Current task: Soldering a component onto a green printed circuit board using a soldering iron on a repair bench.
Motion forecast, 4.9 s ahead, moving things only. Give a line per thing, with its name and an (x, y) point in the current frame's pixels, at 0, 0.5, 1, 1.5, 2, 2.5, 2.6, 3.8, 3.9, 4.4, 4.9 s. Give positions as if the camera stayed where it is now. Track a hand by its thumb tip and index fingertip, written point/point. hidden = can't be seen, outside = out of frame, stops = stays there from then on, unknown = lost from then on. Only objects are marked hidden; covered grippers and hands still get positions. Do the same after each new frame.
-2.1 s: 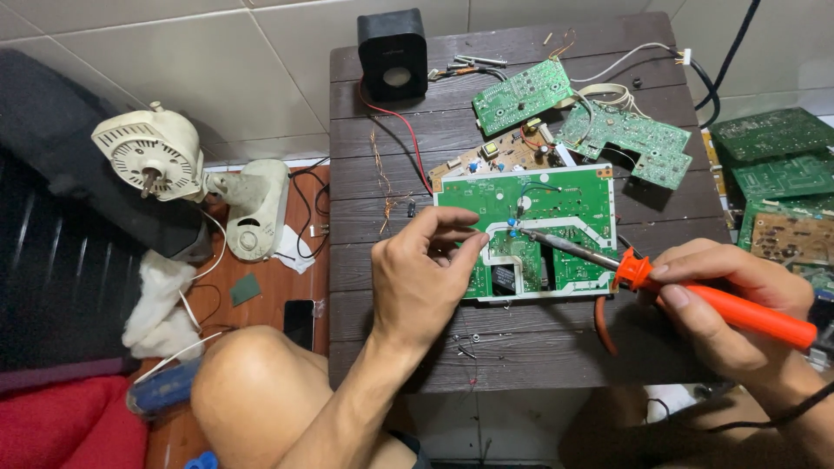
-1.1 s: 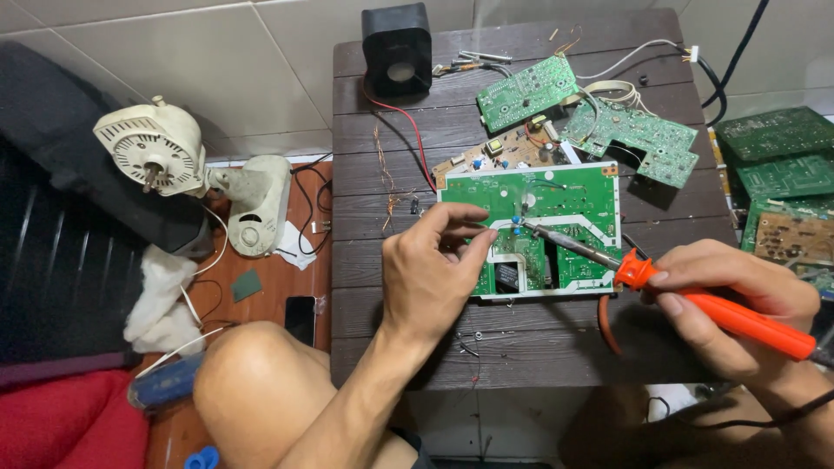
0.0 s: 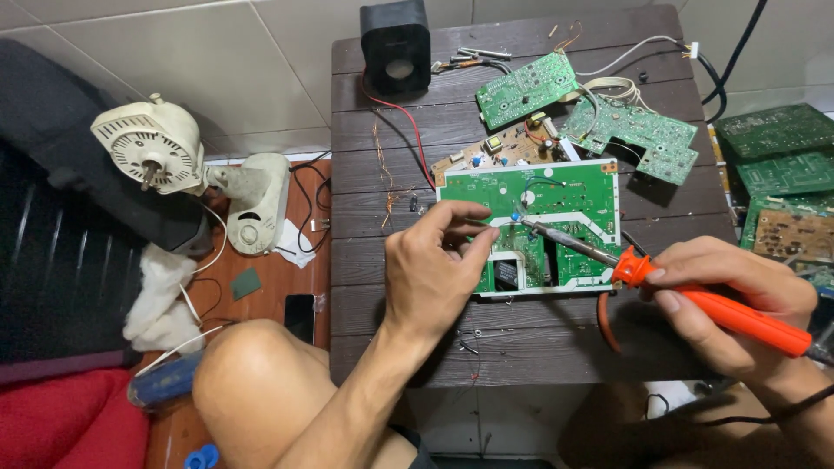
soldering iron with orange handle: (663, 281) (663, 282) (661, 283) (666, 282) (662, 281) (678, 277) (695, 264) (714, 254) stops
left hand: (495, 231)/(488, 219) (503, 232)/(494, 216) (505, 232)/(498, 218) (502, 234)/(493, 220) (498, 234)/(491, 222) (497, 244)/(488, 217) (495, 248)/(491, 233) (529, 255)/(530, 247) (528, 251)/(533, 248) (542, 251)/(532, 244) (506, 235)/(513, 226)
right hand: (663, 290)/(655, 279) (663, 290)/(655, 279) (663, 290)/(653, 280) (667, 289)/(660, 278) (664, 291)/(657, 277) (686, 282)/(678, 269) (710, 257)/(698, 250) (733, 243)/(719, 237) (739, 245)/(723, 239) (749, 247)/(733, 237) (735, 244)/(718, 241)

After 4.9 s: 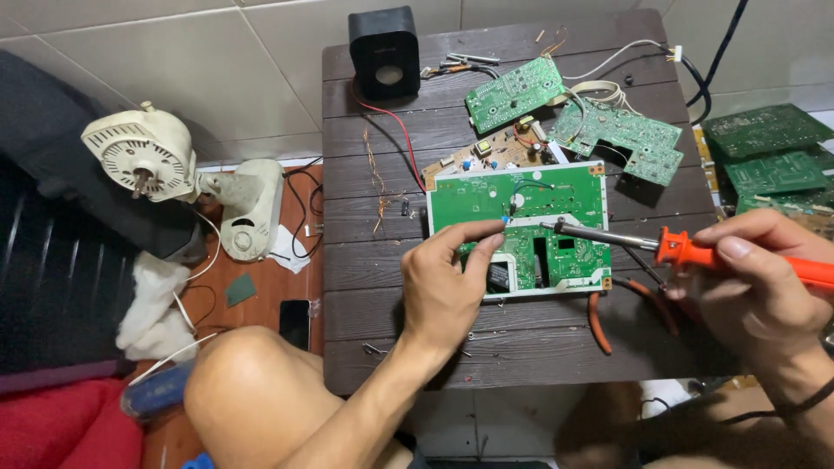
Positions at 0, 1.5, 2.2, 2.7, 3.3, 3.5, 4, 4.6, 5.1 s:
soldering iron with orange handle: (702, 255) (668, 254) (662, 254) stops
left hand: (495, 237)/(502, 228) (502, 233)/(491, 232) (501, 232)/(497, 220) (494, 233)/(496, 225) (500, 234)/(501, 230) (499, 232)/(500, 226) (497, 231)/(500, 223) (501, 232)/(481, 216) (502, 232)/(482, 216)
right hand: (719, 243)/(702, 240) (683, 242)/(666, 241) (675, 245)/(662, 243) (677, 246)/(664, 241) (672, 245)/(659, 242) stops

